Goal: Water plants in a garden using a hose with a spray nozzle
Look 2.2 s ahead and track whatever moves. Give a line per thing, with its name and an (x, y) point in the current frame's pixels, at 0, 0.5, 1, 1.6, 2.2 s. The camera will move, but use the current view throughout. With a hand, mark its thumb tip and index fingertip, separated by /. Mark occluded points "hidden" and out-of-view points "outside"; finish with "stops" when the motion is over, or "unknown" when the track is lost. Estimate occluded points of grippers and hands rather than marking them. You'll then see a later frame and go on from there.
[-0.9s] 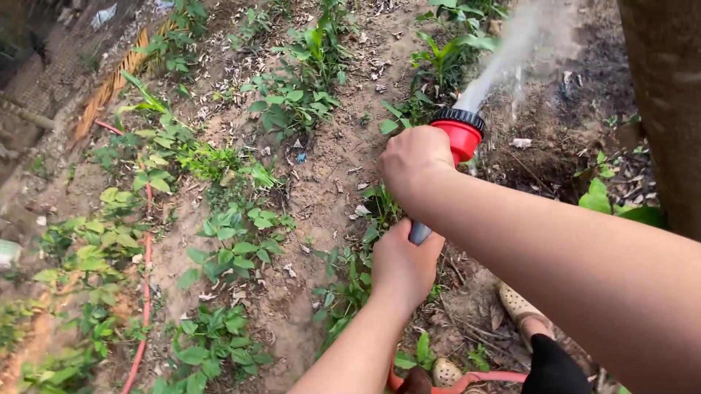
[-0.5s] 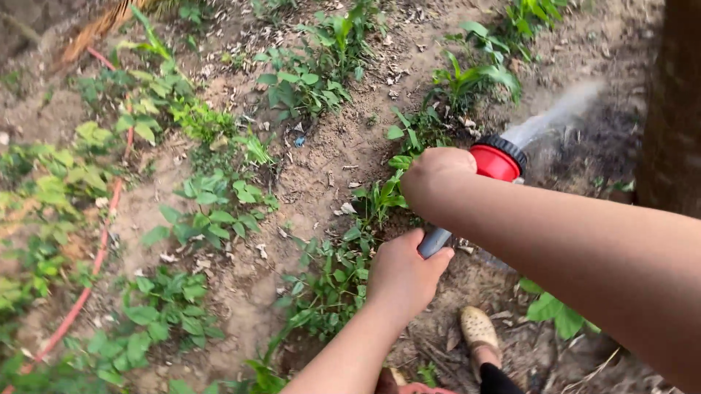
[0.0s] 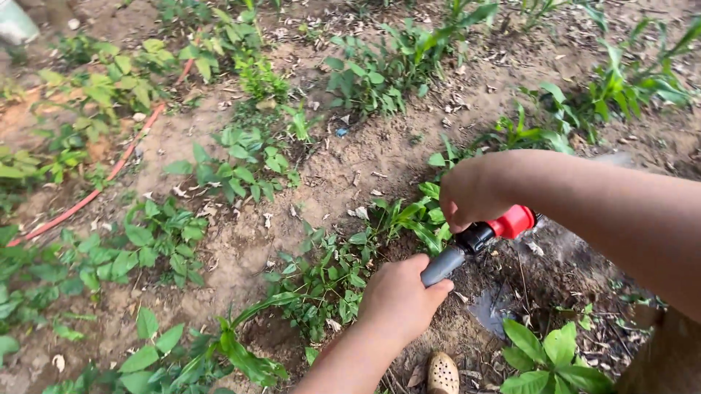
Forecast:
red and grey hose spray nozzle: (491, 231) (500, 187) (496, 207) (470, 203) (457, 194)
orange-red garden hose: (93, 197) (386, 342) (166, 179) stops
left hand: (448, 285)/(430, 289) (470, 257)/(453, 268) (484, 275)/(458, 265) (524, 227)/(480, 195) (488, 208)/(475, 188)
right hand: (459, 227)/(467, 231) (448, 191)/(443, 183) (464, 162)/(496, 197) (464, 161)/(449, 169) (454, 154)/(445, 161)

